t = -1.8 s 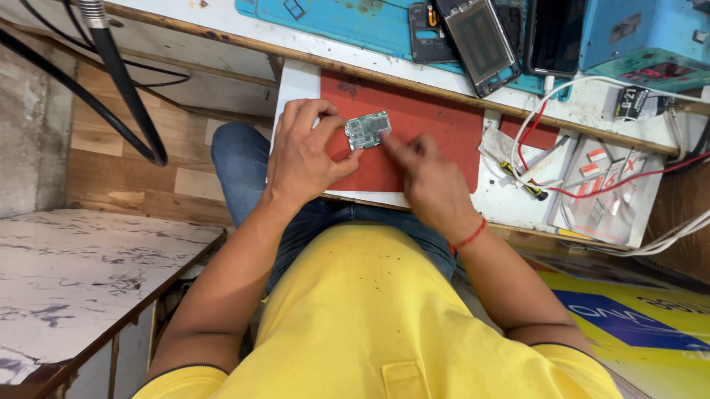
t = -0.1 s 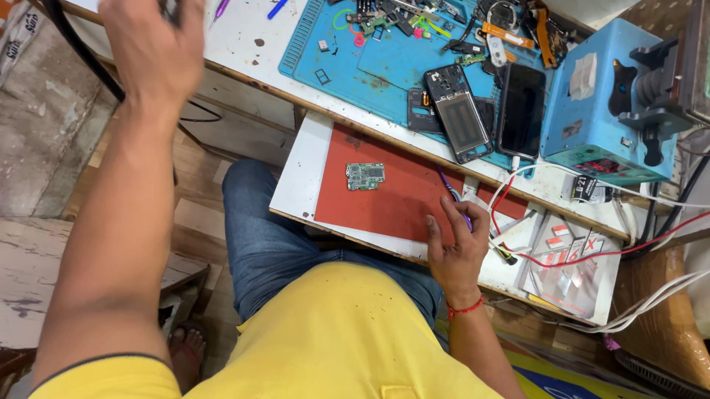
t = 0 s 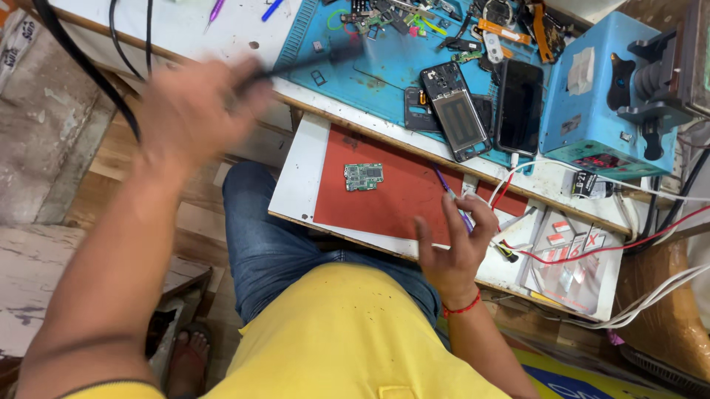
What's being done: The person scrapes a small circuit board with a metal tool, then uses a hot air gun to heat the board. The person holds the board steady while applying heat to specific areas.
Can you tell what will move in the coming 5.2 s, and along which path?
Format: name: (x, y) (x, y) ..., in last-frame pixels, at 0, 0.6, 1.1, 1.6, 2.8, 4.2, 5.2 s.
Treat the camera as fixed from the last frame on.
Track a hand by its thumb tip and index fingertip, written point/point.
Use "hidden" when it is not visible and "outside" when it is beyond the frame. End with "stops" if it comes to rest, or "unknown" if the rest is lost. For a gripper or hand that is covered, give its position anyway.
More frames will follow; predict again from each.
small green circuit board: (363, 176) (363, 176) (363, 176) (349, 159) (348, 168) (348, 162) (350, 177)
black hot air gun with hose: (272, 71) (304, 225) (275, 173) (282, 190) (273, 186) (264, 191) (279, 193)
left hand: (268, 88)/(250, 79) (342, 251)/(335, 204) (313, 170)/(312, 154) (315, 180)/(316, 164) (312, 180)/(311, 164) (297, 179)/(292, 165) (311, 181)/(308, 164)
right hand: (418, 214)/(445, 192) (340, 231)/(347, 202) (391, 174)/(391, 160) (378, 177)/(376, 152) (374, 177)/(369, 152) stops

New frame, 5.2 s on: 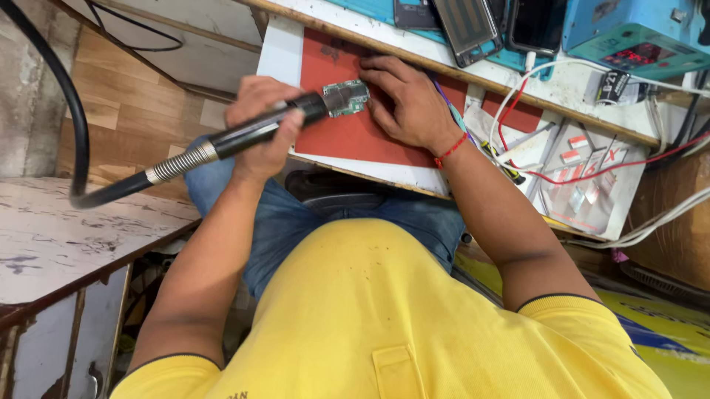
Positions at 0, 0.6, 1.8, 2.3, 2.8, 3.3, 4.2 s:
left hand: (301, 113)/(295, 92) (304, 125)/(300, 100) (305, 123)/(301, 101) (305, 121)/(301, 99) (309, 120)/(301, 96) (310, 123)/(305, 100) (313, 127)/(310, 106)

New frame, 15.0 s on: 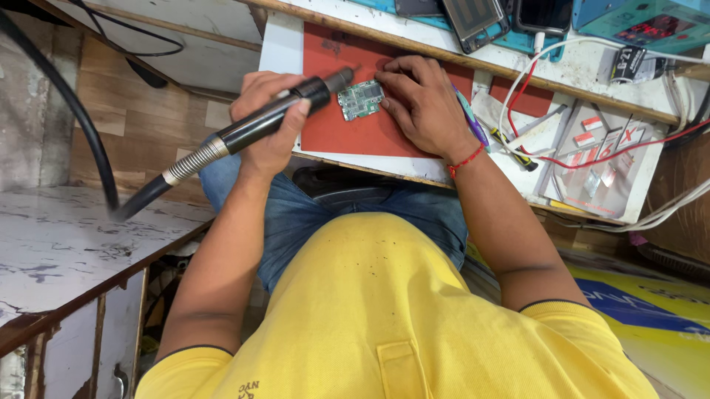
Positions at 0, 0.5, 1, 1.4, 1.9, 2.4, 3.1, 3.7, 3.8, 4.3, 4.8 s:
black hot air gun with hose: (267, 119) (270, 127) (272, 131) (272, 128) (270, 130) (269, 129) (269, 129) (276, 134) (274, 134) (272, 133) (263, 125)
left hand: (312, 109)/(305, 89) (312, 117)/(307, 94) (309, 115)/(305, 97) (314, 118)/(307, 95) (309, 115)/(303, 95) (308, 111)/(301, 92) (309, 122)/(307, 104) (319, 129)/(314, 106) (318, 127)/(312, 106) (314, 126)/(311, 105) (306, 110)/(299, 88)

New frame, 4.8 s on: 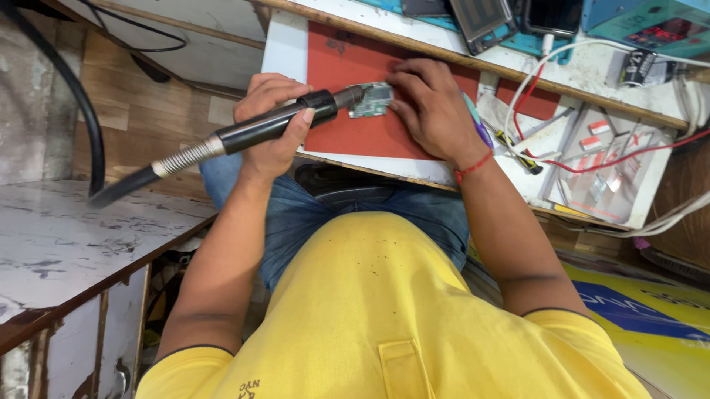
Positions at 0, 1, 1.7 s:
black hot air gun with hose: (271, 125) (284, 132) (287, 127)
left hand: (314, 111)/(307, 88) (323, 115)/(316, 94) (329, 121)/(322, 96)

